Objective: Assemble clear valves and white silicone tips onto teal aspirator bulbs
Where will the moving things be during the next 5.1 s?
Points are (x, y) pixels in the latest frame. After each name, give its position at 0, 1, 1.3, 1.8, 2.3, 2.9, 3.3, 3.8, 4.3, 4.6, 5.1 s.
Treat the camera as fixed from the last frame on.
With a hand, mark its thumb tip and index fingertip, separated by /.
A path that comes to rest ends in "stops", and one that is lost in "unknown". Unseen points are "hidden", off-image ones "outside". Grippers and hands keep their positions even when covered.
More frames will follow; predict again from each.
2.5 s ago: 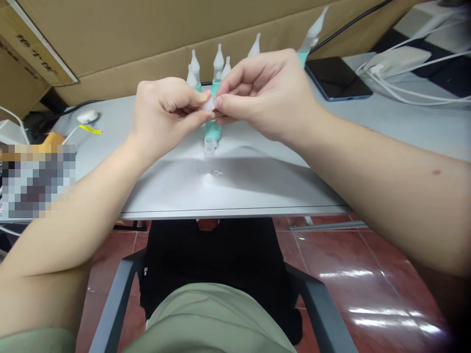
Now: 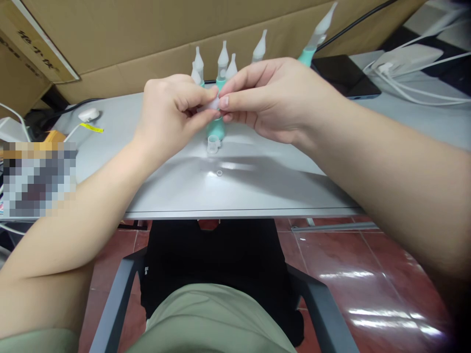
white silicone tip: (213, 104) (217, 99) (198, 133) (205, 160) (209, 161) (214, 162) stops
teal aspirator bulb: hidden hidden (228, 105) (228, 105) (228, 105) (228, 105) (229, 108) (235, 96) (215, 122) (208, 123) (194, 103)
clear plastic valve housing: hidden hidden (231, 87) (231, 87) (231, 87) (231, 87) (233, 87) (250, 51) (225, 82) (227, 87) (225, 87)
white silicone tip: (233, 66) (233, 66) (233, 66) (233, 66) (233, 66) (233, 66) (237, 69) hidden (236, 46) (245, 53) (246, 71)
left hand: (217, 108)/(212, 112) (215, 104)/(229, 94) (200, 141)/(211, 142) (195, 162)/(195, 170) unknown
right hand: (204, 112)/(222, 97) (215, 105)/(233, 93) (236, 138)/(230, 145) (230, 178)/(230, 189) (225, 142)/(223, 152) (229, 89)/(232, 64) (223, 104)/(233, 95) (221, 89)/(245, 31) (210, 112)/(229, 77) (211, 86)/(219, 72) (210, 88)/(226, 86)

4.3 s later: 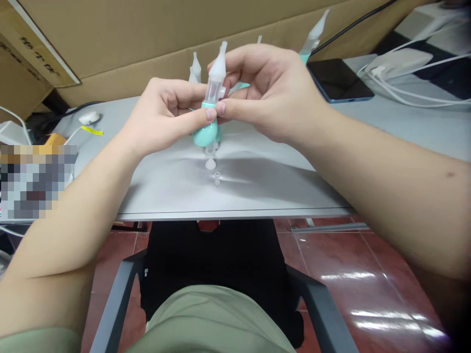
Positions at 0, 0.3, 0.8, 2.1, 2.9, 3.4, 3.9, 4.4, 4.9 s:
teal aspirator bulb: (206, 128) (199, 130) (187, 111) (184, 113) (185, 115) (196, 112) stops
clear plastic valve housing: (213, 93) (216, 97) (215, 97) (212, 100) (213, 105) (221, 101) (223, 101) (223, 105) (224, 106)
white silicone tip: (219, 67) (227, 72) (230, 86) (235, 97) (259, 155) stops
left hand: (225, 120)/(222, 122) (219, 127)/(217, 123) (229, 114)/(210, 121) (228, 111)/(210, 121) (226, 126)/(214, 114) (229, 116)/(219, 114) (240, 113)/(216, 116) (247, 117)/(217, 118) (239, 122)/(220, 119)
right hand: (204, 118)/(221, 85) (205, 93)/(212, 80) (204, 95)/(219, 93) (223, 90)/(225, 101) (250, 156)/(253, 143) (208, 99)/(215, 100) (209, 100)/(214, 102) (210, 100)/(216, 103) (211, 103)/(218, 103)

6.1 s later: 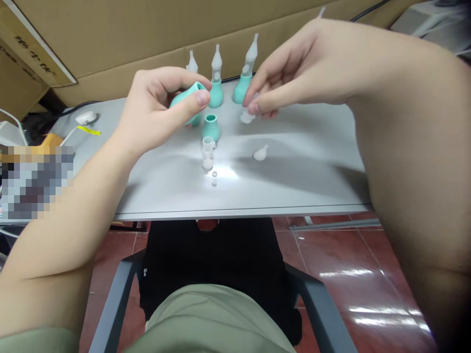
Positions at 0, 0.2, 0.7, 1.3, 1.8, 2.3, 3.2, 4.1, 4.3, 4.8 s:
teal aspirator bulb: (188, 99) (188, 96) (197, 104) hidden (255, 119) (256, 125) stops
clear plastic valve housing: (249, 111) (256, 132) (257, 139) (260, 138) (260, 138) (255, 132) (246, 120) (221, 97) stops
left hand: (211, 102)/(208, 94) (207, 97)/(206, 90) (212, 102)/(214, 90) (231, 110)/(217, 61) (210, 109)/(211, 89) (209, 115)/(209, 106) (218, 114)/(213, 110) (225, 103)/(229, 83) (224, 101)/(225, 86) (228, 92)/(231, 83)
right hand: (241, 115)/(241, 111) (252, 135)/(253, 133) (244, 139)/(248, 134) (213, 109)/(224, 90) (256, 117)/(254, 109) unknown

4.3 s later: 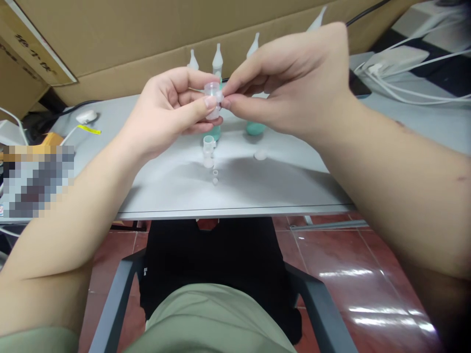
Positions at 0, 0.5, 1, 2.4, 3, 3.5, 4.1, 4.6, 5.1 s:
clear plastic valve housing: (213, 100) (214, 98) (213, 99) (212, 112) (211, 111) (212, 115) (213, 112) (213, 117) (216, 126)
left hand: (219, 103)/(220, 88) (223, 95)/(225, 86) (224, 93)/(223, 95) (217, 112)/(220, 110) (222, 107)/(220, 110) (220, 111)/(218, 116) (224, 104)/(221, 112) (223, 111)/(220, 119) (226, 125)/(224, 124)
right hand: (205, 106)/(219, 100) (205, 102)/(216, 103) (206, 92)/(211, 107) (219, 109)/(220, 113) (220, 98)/(223, 110) (217, 105)/(224, 112) (216, 101)/(218, 109) (223, 109)/(225, 114) (219, 125)/(227, 125)

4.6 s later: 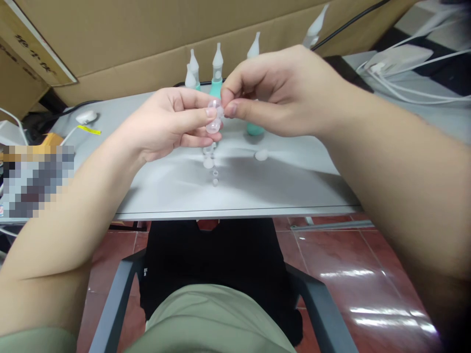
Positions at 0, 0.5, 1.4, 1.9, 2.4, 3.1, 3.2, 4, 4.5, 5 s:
clear plastic valve housing: (214, 117) (216, 126) (212, 127) (210, 122) (212, 124) (238, 120) (262, 129) (259, 141) (266, 143) (266, 143)
white silicone tip: (261, 155) (261, 155) (261, 155) (261, 155) (261, 155) (261, 155) (261, 155) (261, 155) (248, 147) (226, 137)
small clear valve ring: hidden (226, 120) (237, 126) (264, 167) (267, 170) (271, 173) stops
left hand: (224, 110)/(221, 118) (227, 125)/(225, 124) (223, 126)/(222, 116) (227, 125)/(223, 110) (224, 130)/(225, 108) (240, 121)/(228, 90) (235, 105)/(216, 97) (225, 108)/(211, 102) (231, 115)/(217, 108) (249, 138)/(230, 123)
right hand: (224, 108)/(226, 114) (220, 125)/(228, 124) (232, 130)/(242, 128) (234, 151)/(249, 149) (253, 158)/(262, 151) (231, 124)/(228, 113) (259, 130)/(260, 124) (261, 140)/(254, 131) (252, 134)/(255, 138) (211, 133)/(225, 131)

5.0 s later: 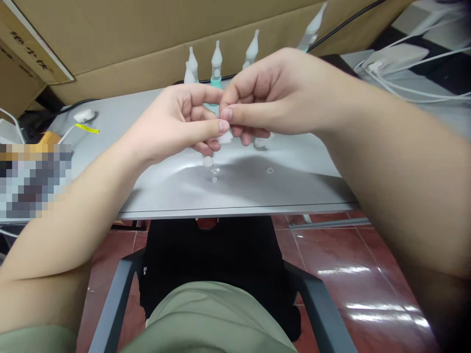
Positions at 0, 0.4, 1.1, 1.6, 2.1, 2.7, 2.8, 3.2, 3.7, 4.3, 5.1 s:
white silicone tip: (225, 134) (220, 104) (218, 100) (219, 96) (220, 96) (218, 96) (219, 96) (222, 96) (217, 93) (218, 90) (213, 84)
left hand: (248, 136)/(229, 121) (222, 101)/(228, 84) (236, 103)/(212, 102) (243, 100)/(215, 98) (233, 107)/(217, 99) (243, 99)/(212, 98) (246, 101)/(214, 97) (250, 108)/(218, 99) (247, 92)/(209, 95) (250, 93)/(213, 93) (227, 93)/(205, 86)
right hand: (211, 131)/(224, 129) (207, 113)/(224, 99) (216, 99)/(224, 100) (204, 97)/(223, 97) (211, 98)/(225, 100) (208, 103)/(220, 91) (213, 105)/(222, 90) (218, 101)/(223, 99) (204, 105)/(217, 86) (212, 95)/(216, 88) (235, 109)/(237, 119)

